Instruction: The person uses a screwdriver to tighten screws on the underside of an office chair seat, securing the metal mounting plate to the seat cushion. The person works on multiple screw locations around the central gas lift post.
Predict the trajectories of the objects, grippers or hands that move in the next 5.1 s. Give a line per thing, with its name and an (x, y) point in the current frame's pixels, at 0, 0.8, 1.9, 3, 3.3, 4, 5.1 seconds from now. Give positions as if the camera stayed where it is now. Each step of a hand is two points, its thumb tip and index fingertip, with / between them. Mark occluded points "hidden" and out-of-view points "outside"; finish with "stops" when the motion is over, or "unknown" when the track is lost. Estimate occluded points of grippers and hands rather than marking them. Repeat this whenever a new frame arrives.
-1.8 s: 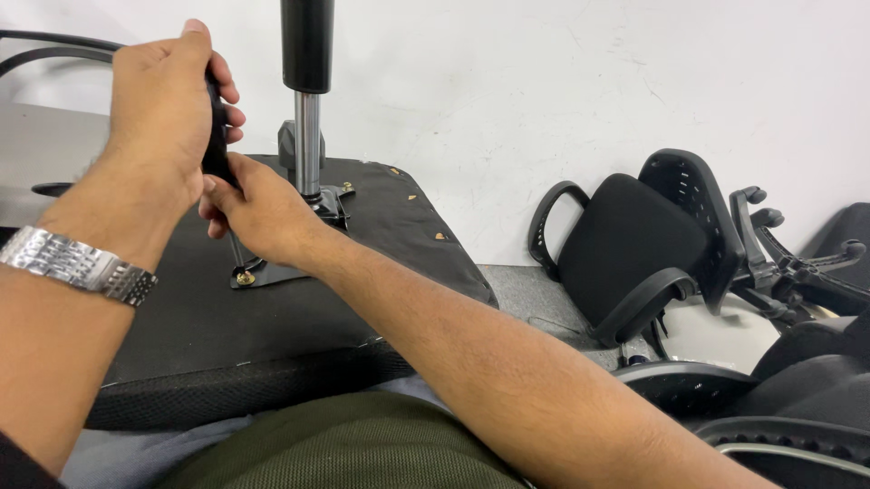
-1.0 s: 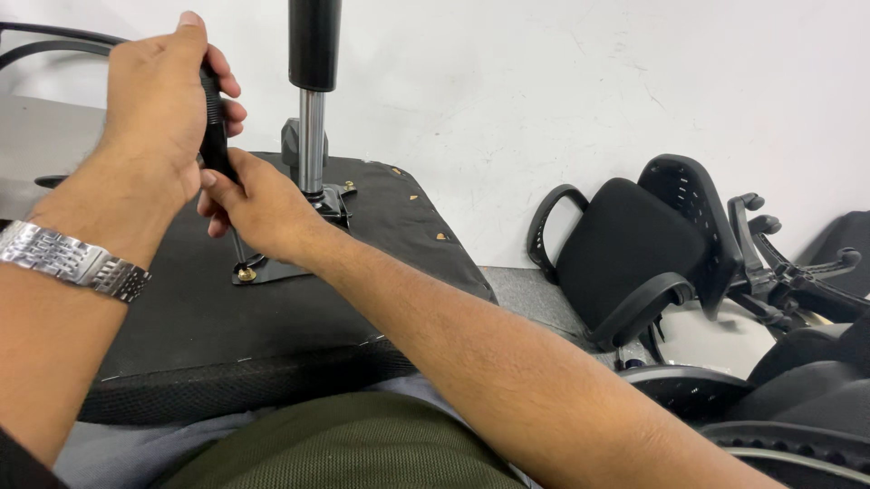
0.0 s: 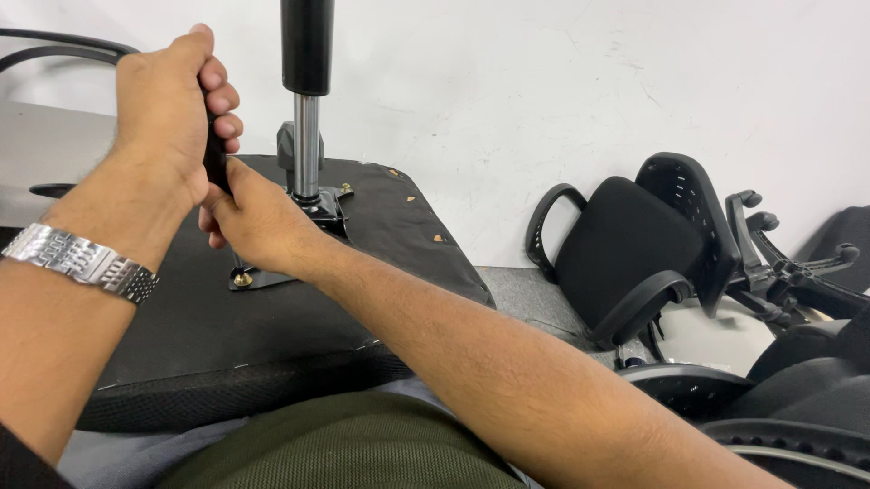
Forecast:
left hand: (203, 31)/(206, 85) (202, 35)/(208, 85) (213, 25)/(174, 81) (221, 43)/(228, 84) (217, 33)/(188, 89) (207, 32)/(191, 89) (220, 29)/(209, 88)
right hand: (197, 181)/(209, 207) (202, 180)/(208, 203) (197, 174)/(202, 190) (205, 179)/(211, 198) (197, 185)/(214, 206) stops

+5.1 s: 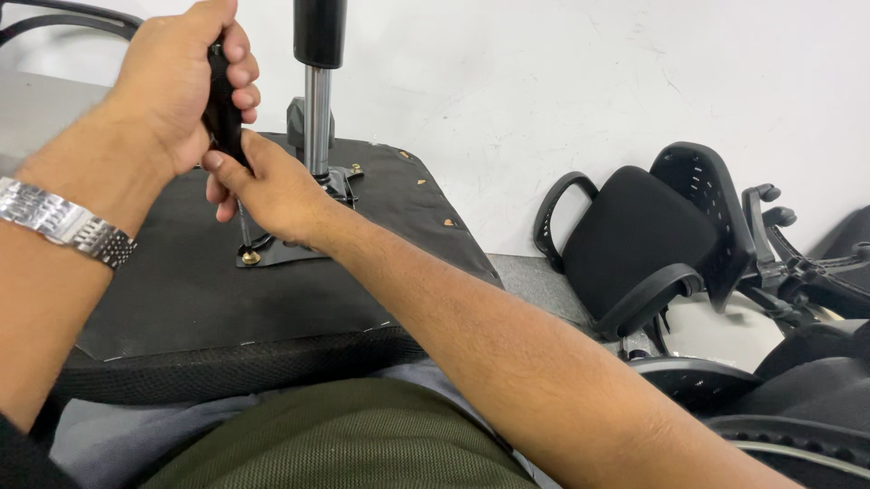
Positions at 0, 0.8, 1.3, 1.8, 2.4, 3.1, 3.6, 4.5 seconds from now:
left hand: outside/(215, 56) (202, 4)/(229, 64) (247, 2)/(207, 54) outside/(187, 38) (220, 0)/(240, 55) outside/(249, 56) outside/(179, 47) outside/(226, 58)

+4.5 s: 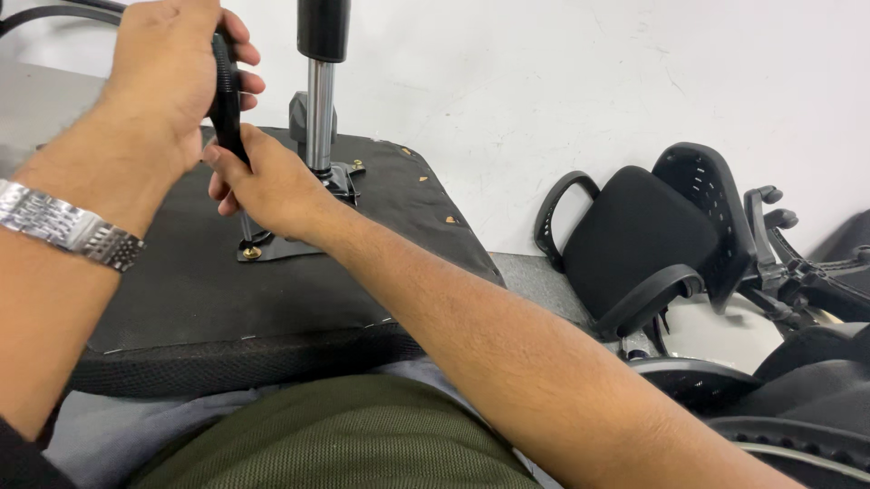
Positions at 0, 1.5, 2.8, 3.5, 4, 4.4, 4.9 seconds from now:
left hand: outside/(226, 52) outside/(230, 49) outside/(219, 45) outside/(242, 55) outside/(252, 55) outside/(219, 50) outside/(234, 53)

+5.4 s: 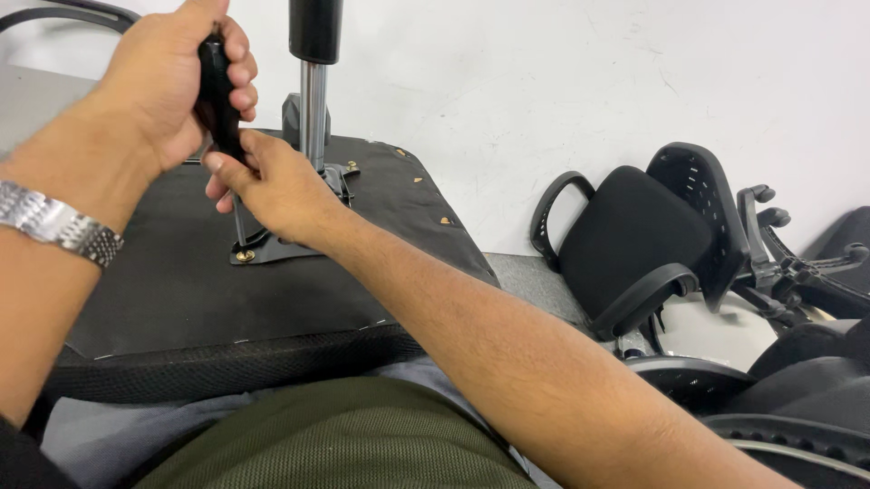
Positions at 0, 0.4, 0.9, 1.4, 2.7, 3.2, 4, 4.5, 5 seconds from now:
black-handled screwdriver: (226, 140) (234, 143) (232, 142) (243, 142) (288, 127) (486, 248) (491, 195) (394, 228) (483, 222)
brass screw: (245, 255) (245, 258) (245, 256) (245, 254) (409, 244) stops
left hand: outside/(215, 57) outside/(210, 53) (229, 6)/(227, 58) (233, 3)/(257, 63) (196, 23)/(254, 70) (118, 206)/(128, 238) (187, 256)/(198, 267) (75, 165)/(92, 187) (68, 195)/(93, 219)
right hand: (208, 158)/(220, 177) (205, 160)/(222, 178) (208, 160)/(222, 180) (209, 164)/(228, 186) (261, 147)/(270, 166) (470, 246)/(492, 258) (481, 196)/(497, 203) (379, 230)/(401, 232) (472, 228)/(473, 235)

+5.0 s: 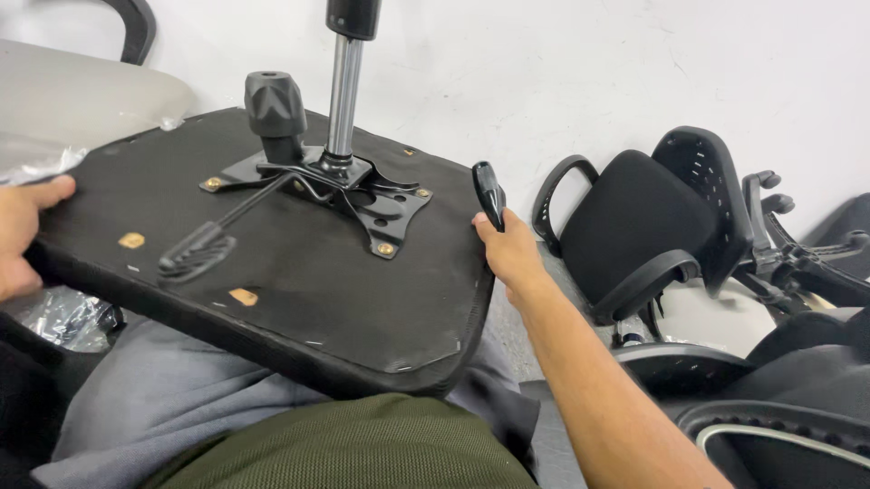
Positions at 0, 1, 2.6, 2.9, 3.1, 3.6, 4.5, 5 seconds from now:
black-handled screwdriver: (493, 211) (408, 61) (216, 101) (208, 108) (208, 108) (205, 106) (197, 95) (192, 98)
brass screw: (212, 182) (212, 182) (210, 223) (212, 221) (209, 220) (207, 220) (198, 217) (191, 220)
left hand: (70, 179)/(96, 204) (102, 253)/(78, 238) (222, 139)/(214, 127) (211, 98)/(220, 93) (212, 98)/(233, 104) (214, 103)/(211, 102) (210, 108)/(218, 113) (197, 109)/(225, 124)
right hand: (482, 216)/(482, 223) (394, 29)/(405, 54) (163, 30)/(193, 14) (164, 10)/(177, 5) (146, 7)/(178, 21) (145, 15)/(167, 21) outside/(183, 22) outside/(162, 23)

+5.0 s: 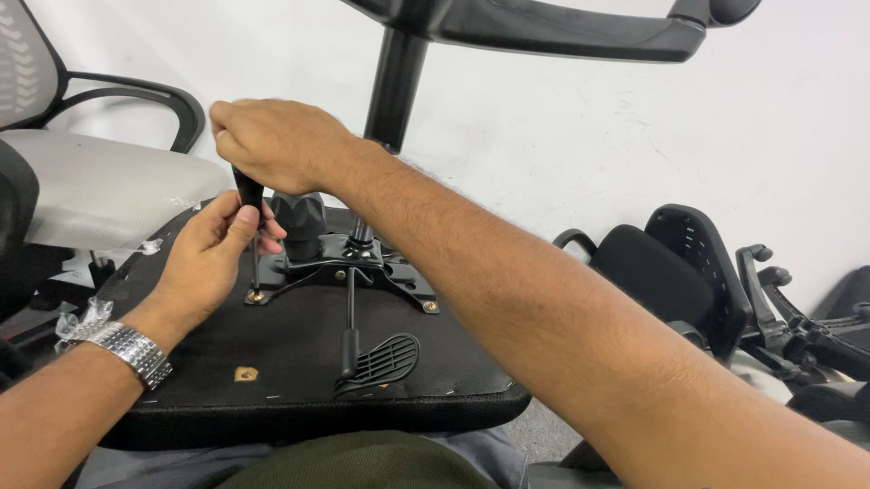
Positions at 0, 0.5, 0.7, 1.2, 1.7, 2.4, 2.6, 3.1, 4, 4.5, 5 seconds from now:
right hand: (209, 129)/(235, 145) (213, 140)/(232, 149) (218, 148)/(248, 151) (215, 163)/(231, 151) (207, 156)/(216, 151) (222, 164)/(236, 156) (226, 160)/(249, 150) (221, 156)/(229, 150) (245, 161)/(243, 152) (234, 158)/(246, 145) (217, 119)/(254, 149)

